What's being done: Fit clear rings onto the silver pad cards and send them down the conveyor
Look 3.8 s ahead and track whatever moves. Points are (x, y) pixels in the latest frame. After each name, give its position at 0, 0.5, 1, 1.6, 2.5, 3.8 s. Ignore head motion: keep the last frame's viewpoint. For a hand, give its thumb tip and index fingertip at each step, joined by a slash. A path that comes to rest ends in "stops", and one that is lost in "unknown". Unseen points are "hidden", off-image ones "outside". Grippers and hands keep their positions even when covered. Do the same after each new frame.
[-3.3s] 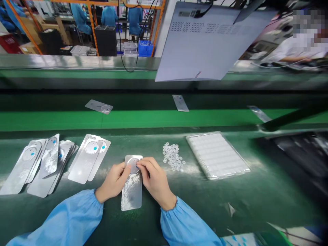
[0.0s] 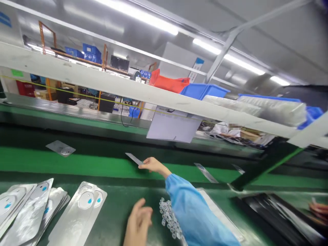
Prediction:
silver pad card: (135, 159) (138, 239) outside outside outside (253, 226)
left hand: (141, 204)/(137, 195) (139, 213)/(135, 197) (145, 227)/(145, 215) (137, 209)/(148, 218) (154, 223)/(144, 209) outside/(170, 244)
right hand: (140, 165)/(143, 163) (144, 223)/(143, 216) (148, 228)/(141, 224) (146, 233)/(143, 234) unknown

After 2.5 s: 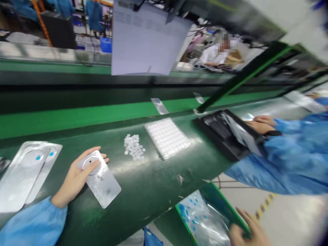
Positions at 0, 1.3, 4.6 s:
silver pad card: (100, 179) (195, 135) (195, 135)
left hand: (103, 160)/(101, 150) (128, 174)/(127, 165) unknown

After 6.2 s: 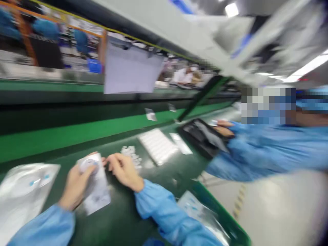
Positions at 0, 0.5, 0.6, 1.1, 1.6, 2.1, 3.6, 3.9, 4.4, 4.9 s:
silver pad card: (94, 183) (98, 188) (104, 185) (107, 188) (105, 188) (107, 186) hidden (161, 163) (173, 152) (182, 144)
silver pad card: (150, 114) (150, 114) (150, 114) (150, 114) (150, 114) (150, 114) (150, 114) (150, 114) (150, 114) (111, 117)
left hand: (99, 164)/(98, 156) (105, 164)/(105, 159) (102, 161)/(109, 160) (101, 164)/(111, 160) (102, 163)/(111, 159) (98, 161)/(108, 159) unknown
right hand: (108, 158)/(107, 169) (107, 166)/(103, 162) (110, 166)/(105, 164) (109, 170)/(105, 170) (110, 168)/(107, 170) (112, 164)/(110, 169) (177, 202)/(180, 181) (164, 175)/(170, 153) (164, 129)/(166, 129) (106, 124)/(111, 121)

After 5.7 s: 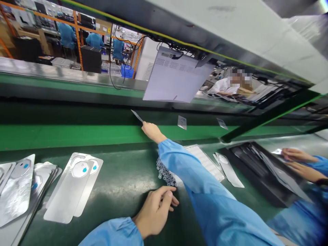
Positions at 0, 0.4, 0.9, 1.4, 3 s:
silver pad card: (138, 117) (142, 175) (148, 222) (143, 223) (156, 223)
left hand: (172, 189)/(177, 190) (140, 168)/(138, 161) (148, 195)/(145, 201) (146, 191)/(152, 197) (144, 189)/(150, 196)
right hand: (140, 128)/(143, 126) (156, 196)/(148, 188) (158, 205)/(150, 199) (153, 198)/(145, 195) outside

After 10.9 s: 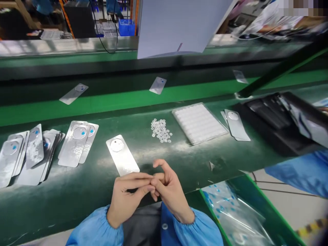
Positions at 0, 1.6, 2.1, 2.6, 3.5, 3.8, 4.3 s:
silver pad card: (74, 94) (74, 94) (34, 94) (74, 102) (112, 160) (111, 163) (114, 165)

